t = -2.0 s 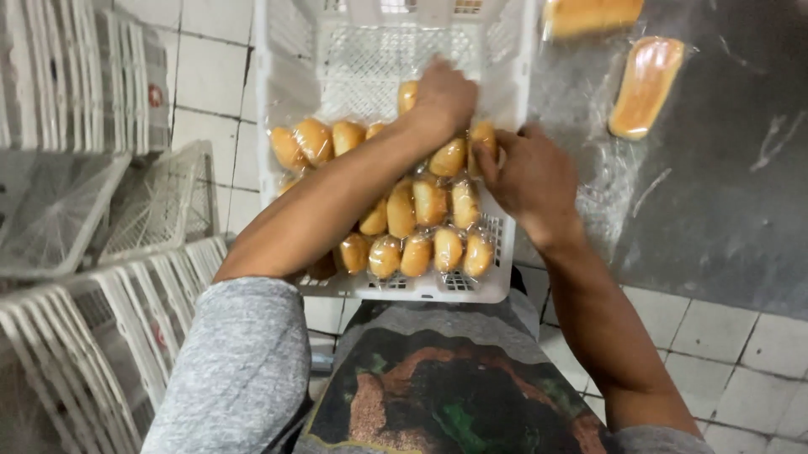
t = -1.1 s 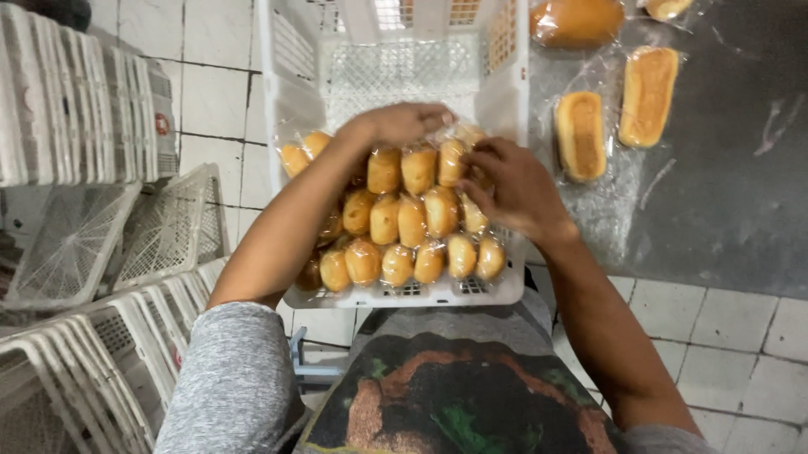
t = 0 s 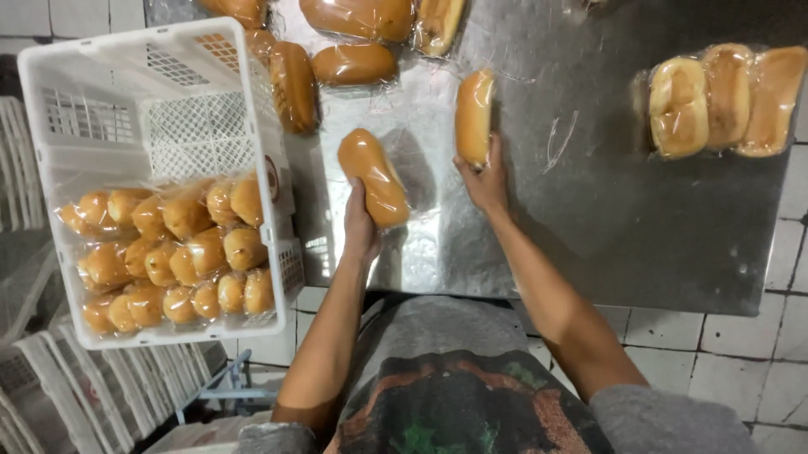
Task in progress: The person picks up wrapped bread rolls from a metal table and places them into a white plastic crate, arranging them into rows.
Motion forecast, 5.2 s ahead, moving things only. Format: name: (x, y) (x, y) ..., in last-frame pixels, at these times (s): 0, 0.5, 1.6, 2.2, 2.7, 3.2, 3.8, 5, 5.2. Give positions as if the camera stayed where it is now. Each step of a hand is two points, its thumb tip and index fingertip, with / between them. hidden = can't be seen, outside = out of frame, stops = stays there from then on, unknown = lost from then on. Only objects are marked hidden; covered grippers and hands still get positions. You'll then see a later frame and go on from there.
wrapped bread roll: (374, 177) (347, 169) (317, 142) (324, 151) (200, 131) (75, 189) (93, 186) (76, 171) (76, 171)
wrapped bread roll: (475, 116) (369, 172) (343, 140) (349, 147) (259, 125) (99, 168) (128, 180) (112, 172) (112, 172)
wrapped bread roll: (355, 64) (350, 64) (370, 132) (370, 135) (296, 104) (116, 146) (153, 175) (140, 173) (140, 173)
wrapped bread roll: (438, 23) (438, 23) (392, 64) (403, 147) (340, 112) (144, 153) (174, 167) (162, 165) (162, 165)
wrapped bread roll: (357, 15) (357, 15) (421, 33) (445, 108) (354, 106) (156, 143) (194, 159) stops
wrapped bread roll: hidden hidden hidden hidden hidden hidden hidden (388, 153) (382, 191)
left hand: (359, 177)/(374, 174) (387, 186)/(362, 187) (384, 136)/(345, 154) (392, 148)/(344, 155) (288, 163)/(224, 140) (130, 125)/(134, 149) (128, 158)/(123, 155) (371, 174)/(343, 162) (391, 187)/(370, 185)
right hand: (455, 156)/(490, 130) (392, 92)/(372, 59) (399, 101)/(408, 54) (437, 143)/(464, 96) (367, 172)/(401, 87) (103, 131)/(120, 143) (140, 155)/(186, 147) (380, 182)/(393, 155) (401, 130)/(409, 124)

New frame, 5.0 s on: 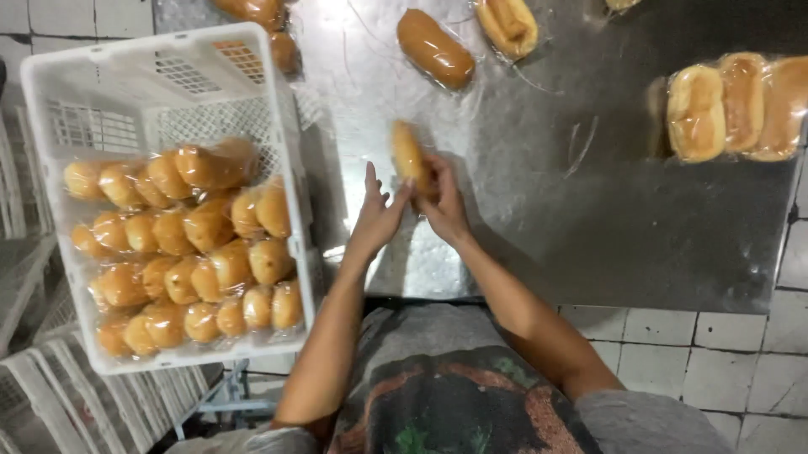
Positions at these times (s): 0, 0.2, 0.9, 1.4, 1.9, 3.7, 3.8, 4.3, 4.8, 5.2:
wrapped bread roll: (409, 158) (403, 196) (298, 141) (254, 172) (229, 167) (224, 155) stops
wrapped bread roll: (436, 48) (436, 48) (317, 112) (244, 168) hidden (257, 151) stops
wrapped bread roll: hidden hidden hidden hidden hidden (393, 203) (390, 202) (397, 151) (368, 163) (365, 150)
wrapped bread roll: hidden hidden hidden hidden hidden (292, 62) (314, 72) (469, 125) (393, 161) (388, 149)
wrapped bread roll: hidden hidden hidden hidden hidden hidden outside (491, 23) (484, 32) (413, 148)
wrapped bread roll: hidden hidden hidden hidden hidden hidden (288, 21) (481, 76) stops
wrapped bread roll: hidden hidden hidden hidden hidden hidden outside (529, 19) stops
left hand: (410, 182)/(373, 169) (420, 194)/(394, 191) (271, 184)/(245, 137) (240, 128)/(245, 150) (150, 179)/(184, 163) (397, 202)/(387, 208) (395, 197)/(379, 204) (408, 161)/(375, 151) (414, 179)/(346, 163) (417, 164)/(347, 148)
right hand: (409, 189)/(420, 161) (430, 136)/(436, 129) (305, 215)/(340, 132) (188, 194)/(237, 143) (224, 160)/(259, 135) unknown

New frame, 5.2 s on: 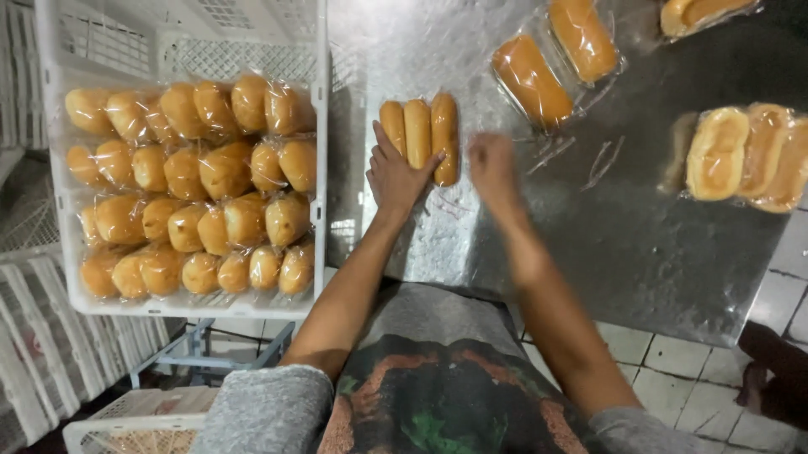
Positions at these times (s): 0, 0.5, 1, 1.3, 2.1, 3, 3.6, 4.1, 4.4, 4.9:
wrapped bread roll: (393, 129) (402, 112) (419, 108) (405, 84) hidden (98, 51) stops
wrapped bread roll: (418, 132) (426, 118) (444, 119) (442, 90) (114, 78) (127, 67) (135, 61) stops
wrapped bread roll: (444, 136) (453, 117) (466, 123) (479, 86) (139, 73) (176, 55) (203, 43) stops
wrapped bread roll: (533, 81) (474, 126) (483, 133) (505, 94) (193, 62) hidden hidden hidden hidden hidden
wrapped bread roll: (583, 38) (583, 38) (511, 136) (540, 98) (206, 53) (239, 49) (262, 47) stops
wrapped bread roll: hidden hidden hidden hidden hidden (660, 14) (698, 34) (501, 134) (466, 160) (517, 153)
wrapped bread roll: hidden hidden hidden hidden hidden hidden outside outside outside (630, 94)
left hand: (446, 154)/(375, 122) (476, 144)/(399, 107) (495, 145)/(415, 97) (478, 136)/(375, 75) (130, 35)/(132, 38) (231, 83)/(229, 11) (537, 156)/(531, 154) (493, 145)/(467, 122) (441, 172)/(429, 141) (487, 177)/(501, 136)
right hand: (470, 142)/(474, 124) (494, 147)/(505, 117) (493, 169)/(529, 137) (498, 167)/(546, 112) (151, 25)/(193, 69) (433, 26)/outside (635, 73)/(683, 57) outside outside (632, 152)/(620, 121)

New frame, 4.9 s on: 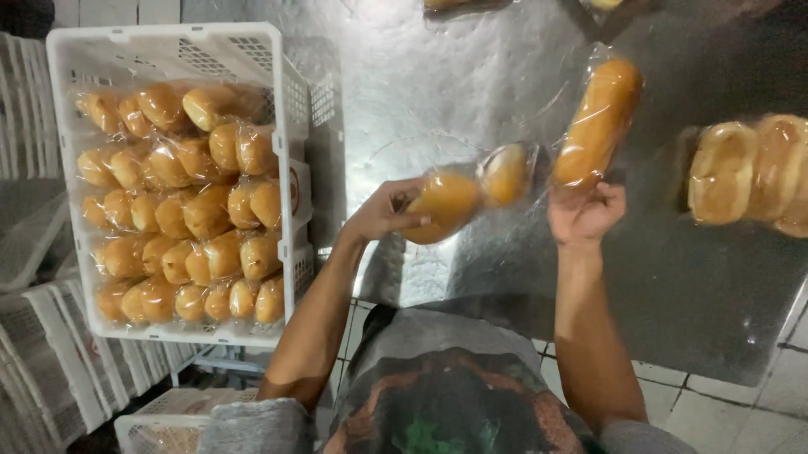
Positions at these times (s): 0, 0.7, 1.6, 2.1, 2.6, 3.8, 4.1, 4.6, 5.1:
wrapped bread roll: (439, 206) (268, 185) (237, 105) (221, 112) (229, 102) stops
wrapped bread roll: (596, 124) hidden (248, 90) (256, 92) (265, 94) stops
wrapped bread roll: hidden (361, 62) (361, 62) (361, 62) (352, 49) (98, 73) (93, 80) stops
wrapped bread roll: hidden hidden hidden hidden hidden (419, 126) (488, 119) (55, 63) (67, 73)
left hand: (428, 221)/(439, 182) (276, 192)/(256, 164) (221, 62)/(225, 73) (173, 143)/(190, 83) (153, 121)/(167, 75) (113, 111)/(124, 90) (131, 128)/(120, 93) (188, 130)/(187, 94) (108, 97)/(119, 77)
right hand: (599, 184)/(591, 150) (373, 233)/(362, 164) (227, 106)/(266, 74) (220, 129)/(216, 87) (355, 110)/(355, 71) (322, 61)/(323, 60) (496, 140)/(523, 122) (136, 82)/(132, 27) (138, 72)/(118, 46)

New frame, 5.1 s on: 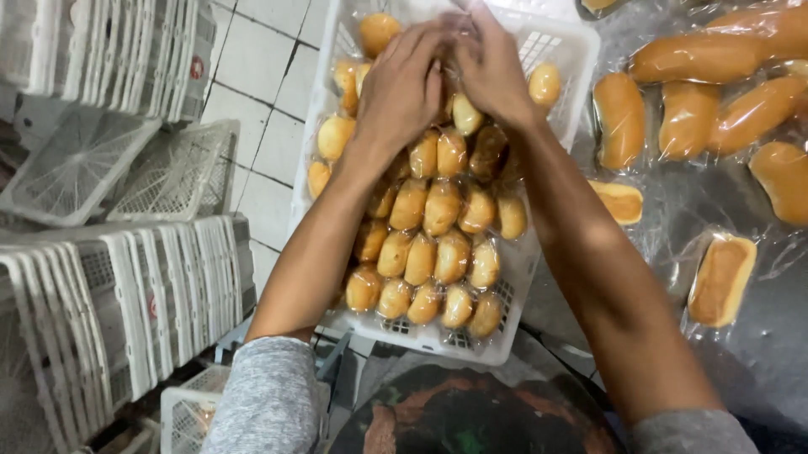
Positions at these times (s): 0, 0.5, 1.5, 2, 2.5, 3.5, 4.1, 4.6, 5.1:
wrapped bread roll: (467, 38) (431, 44) (419, 58) stops
wrapped bread roll: (615, 202) (592, 206) (478, 62) (486, 65) (492, 68) (455, 64) stops
wrapped bread roll: (619, 120) (619, 120) (592, 136) (581, 143) (699, 122) (535, 112) (707, 233) (728, 335) (789, 310)
left hand: (437, 68)/(458, 49) (517, 103)/(517, 47) (497, 138)/(523, 108) (495, 89)/(516, 48) (482, 95)/(477, 43) (538, 117)/(521, 65) (711, 192)/(709, 174) (798, 366)/(807, 343) outside/(789, 268)
right hand: (462, 47)/(455, 14) (609, 236)/(624, 177) (474, 61)/(485, 39) (588, 166)/(611, 125) (769, 152)/(718, 123) (568, 158)/(620, 93) (770, 227)/(767, 205) (772, 353)/(773, 342) (785, 349)/outside

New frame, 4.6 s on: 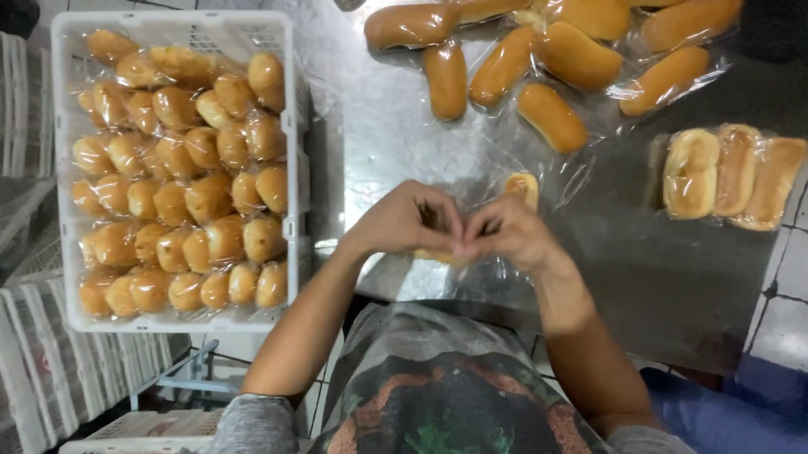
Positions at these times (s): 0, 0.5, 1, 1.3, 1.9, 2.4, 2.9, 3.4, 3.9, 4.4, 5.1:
wrapped bread roll: (184, 64) (184, 64) (184, 64) (184, 64) (185, 65) (185, 65) (195, 66) (192, 64) (171, 69) (160, 70) hidden
wrapped bread roll: (439, 250) (460, 212) (470, 176) (456, 188) (286, 32) (178, 35) (217, 39) (210, 46) (220, 61) (214, 66) (206, 65)
left hand: (464, 258)/(464, 236) (452, 172)/(436, 173) (442, 167)/(432, 177) (440, 206)/(438, 199) (200, 74)/(191, 41) (171, 83)/(160, 42) (180, 69)/(174, 37) (183, 66)/(183, 43) (152, 88)/(158, 52) (143, 82)/(155, 50) (200, 64)/(200, 42)
right hand: (461, 255)/(468, 246) (494, 252)/(529, 160) (498, 185)/(501, 182) (474, 212)/(472, 211) (300, 67)/outside (182, 62)/(187, 31) (219, 53)/(242, 38) (227, 52)/(218, 32) (220, 87)/(246, 63) (212, 84)/(227, 60) (292, 62)/(300, 29)

